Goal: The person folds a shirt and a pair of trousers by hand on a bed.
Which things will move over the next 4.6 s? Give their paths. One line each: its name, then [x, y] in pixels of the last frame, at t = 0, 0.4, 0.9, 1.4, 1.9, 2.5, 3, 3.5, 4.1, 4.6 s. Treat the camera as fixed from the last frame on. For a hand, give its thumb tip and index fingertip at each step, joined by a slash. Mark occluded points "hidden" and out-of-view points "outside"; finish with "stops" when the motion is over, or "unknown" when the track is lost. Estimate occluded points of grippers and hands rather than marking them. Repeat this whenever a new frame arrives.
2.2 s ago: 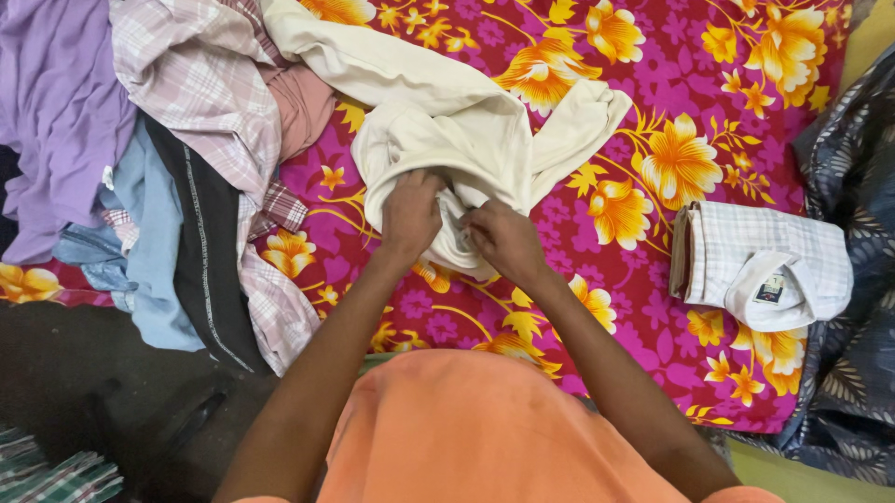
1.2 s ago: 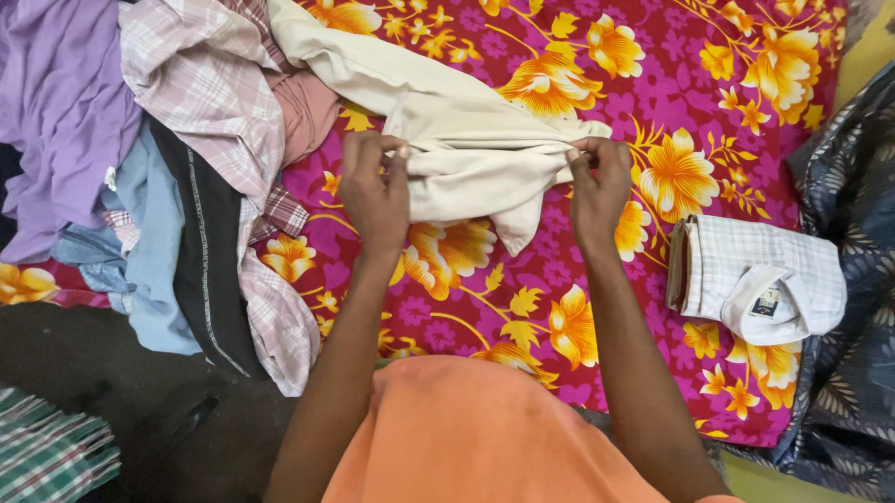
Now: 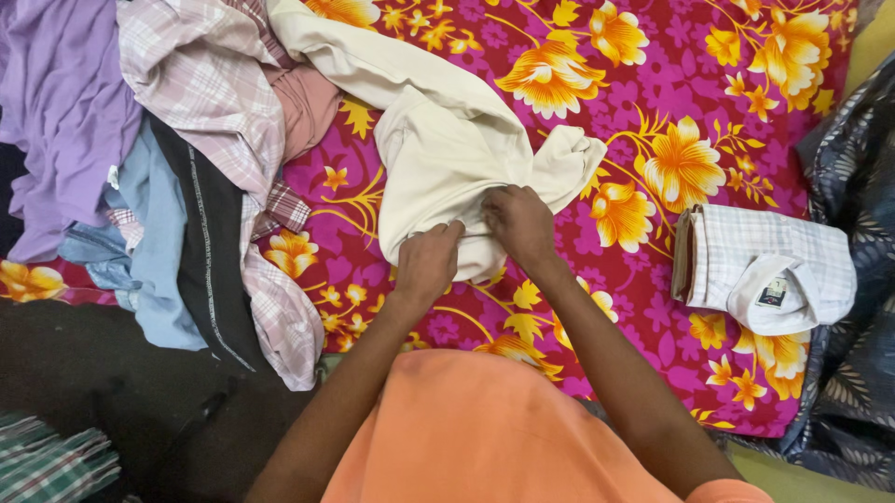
cream trousers: [450, 151] [452, 153] [457, 148] [484, 126] [474, 134] [474, 124] [459, 126] [449, 133] [450, 139] [448, 148]
left hand: [451, 243]/[457, 234] [437, 230]/[443, 225] [465, 212]/[466, 211] [494, 123]/[489, 123] [508, 196]/[512, 186] [518, 171]/[519, 168] [453, 152]/[452, 142] [459, 198]/[453, 196] [462, 197]/[456, 163] [471, 220]/[470, 219]
right hand: [488, 220]/[486, 206] [469, 254]/[474, 248] [499, 225]/[503, 221] [522, 230]/[525, 221] [518, 220]/[525, 201] [540, 179]/[546, 171] [548, 173]/[555, 169] [478, 216]/[475, 200] [470, 272]/[465, 261] [485, 242]/[486, 219]

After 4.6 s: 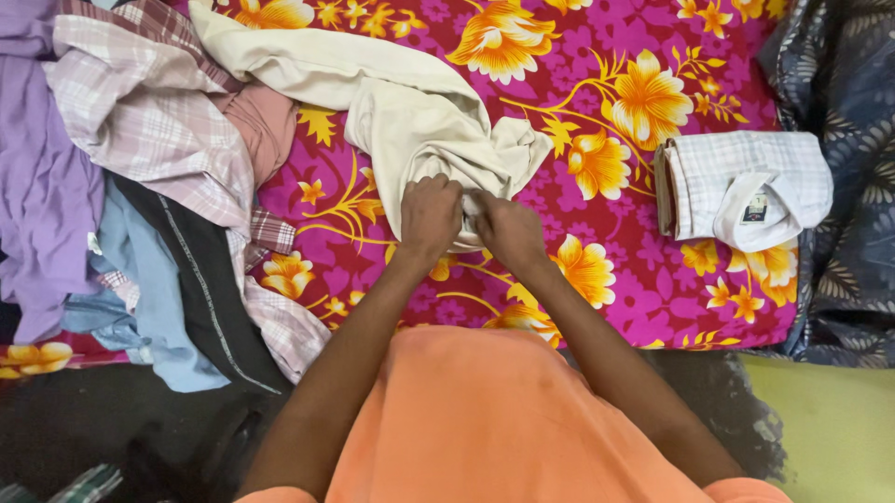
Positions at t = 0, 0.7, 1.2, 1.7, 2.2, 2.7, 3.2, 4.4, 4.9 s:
cream trousers: [420, 129] [431, 123] [425, 127] [421, 123] [417, 119] [417, 109] [417, 114] [417, 114] [407, 109]
left hand: [458, 197]/[457, 197] [452, 184]/[449, 179] [415, 181]/[409, 179] [448, 206]/[454, 194] [445, 215]/[450, 176] [436, 165]/[439, 128] [441, 192]/[440, 186] [456, 182]/[459, 165] [426, 187]/[427, 119]
right hand: [476, 217]/[473, 194] [481, 168]/[482, 158] [516, 139]/[521, 138] [472, 213]/[461, 201] [467, 206]/[466, 198] [460, 220]/[456, 213] [459, 204]/[469, 185] [467, 194]/[463, 175] [446, 234]/[449, 225]

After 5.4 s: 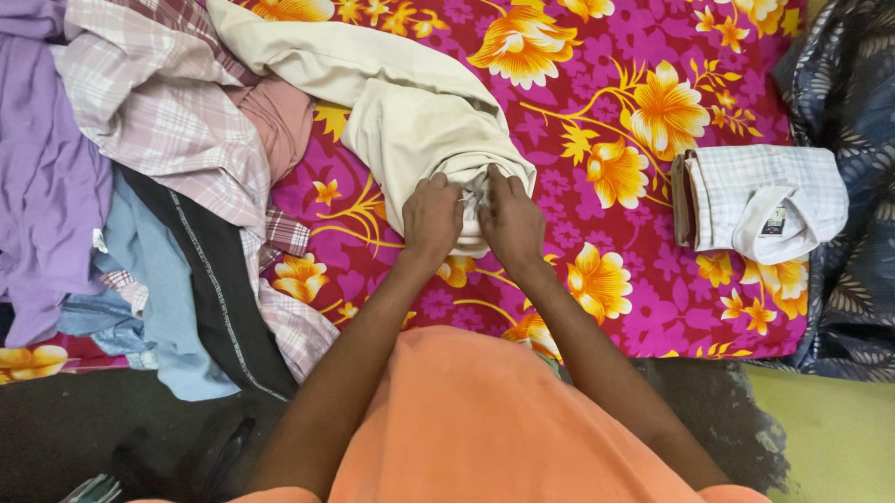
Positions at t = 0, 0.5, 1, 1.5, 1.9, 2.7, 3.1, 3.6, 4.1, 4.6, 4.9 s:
cream trousers: [422, 126] [438, 117] [429, 131] [433, 132] [434, 132] [437, 131] [441, 130] [424, 124] [431, 124] [427, 129] [427, 134]
left hand: [458, 203]/[458, 199] [451, 144]/[445, 144] [451, 191]/[440, 195] [468, 207]/[477, 196] [449, 199]/[453, 177] [461, 182]/[455, 176] [440, 155]/[439, 155] [478, 177]/[476, 156] [458, 154]/[444, 156] [462, 166]/[462, 174] [492, 184]/[484, 170]
right hand: [482, 207]/[491, 167] [515, 148]/[521, 141] [535, 190]/[535, 174] [495, 221]/[496, 212] [484, 235]/[479, 227] [512, 180]/[511, 179] [548, 155]/[548, 157] [488, 210]/[488, 184] [481, 246]/[482, 213] [498, 208]/[504, 201] [488, 215]/[498, 211]

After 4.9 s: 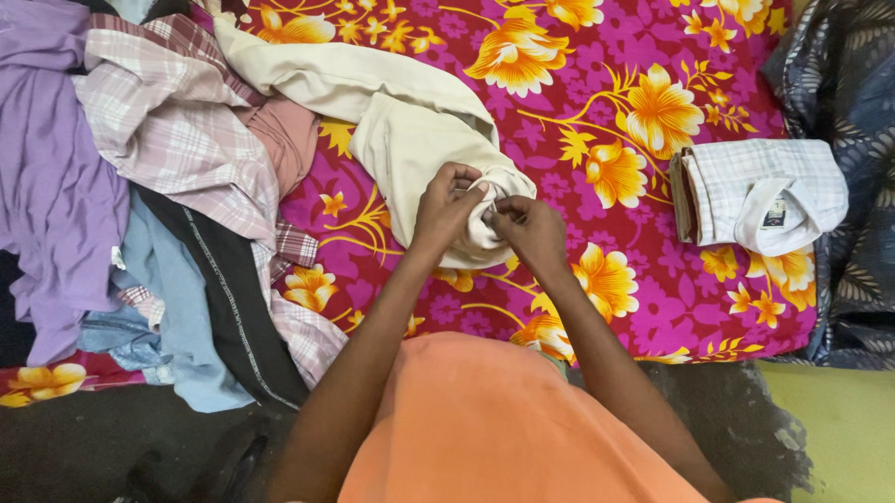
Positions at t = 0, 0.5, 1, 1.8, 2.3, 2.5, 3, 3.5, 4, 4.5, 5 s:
cream trousers: [424, 142] [431, 146] [423, 150] [425, 141] [425, 149] [425, 149] [423, 155] [409, 159] [413, 152] [423, 181] [429, 178]
left hand: [488, 185]/[479, 173] [486, 230]/[478, 196] [343, 170]/[340, 163] [439, 194]/[436, 164] [426, 212]/[424, 194] [428, 215]/[421, 194] [397, 209]/[390, 206] [330, 221]/[333, 231] [305, 180]/[327, 170] [310, 226]/[284, 226] [360, 211]/[315, 213]
right hand: [487, 216]/[496, 212] [558, 169]/[550, 174] [577, 175]/[568, 197] [503, 212]/[510, 189] [561, 199]/[559, 195] [561, 215]/[554, 218] [539, 225]/[538, 214] [503, 243]/[501, 242] [565, 148]/[568, 147] [566, 242]/[556, 232] [534, 190]/[534, 180]

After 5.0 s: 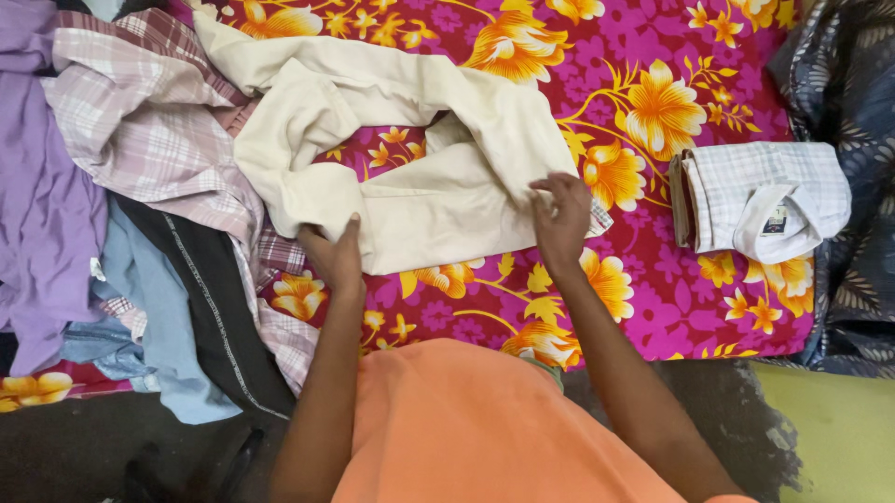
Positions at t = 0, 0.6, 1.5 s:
cream trousers: [427, 182] [459, 166] [469, 160]
left hand: [355, 216]/[307, 216] [463, 211]/[437, 168] [413, 192]/[411, 188]
right hand: [535, 198]/[535, 188] [632, 184]/[628, 184] [553, 131]/[579, 110]

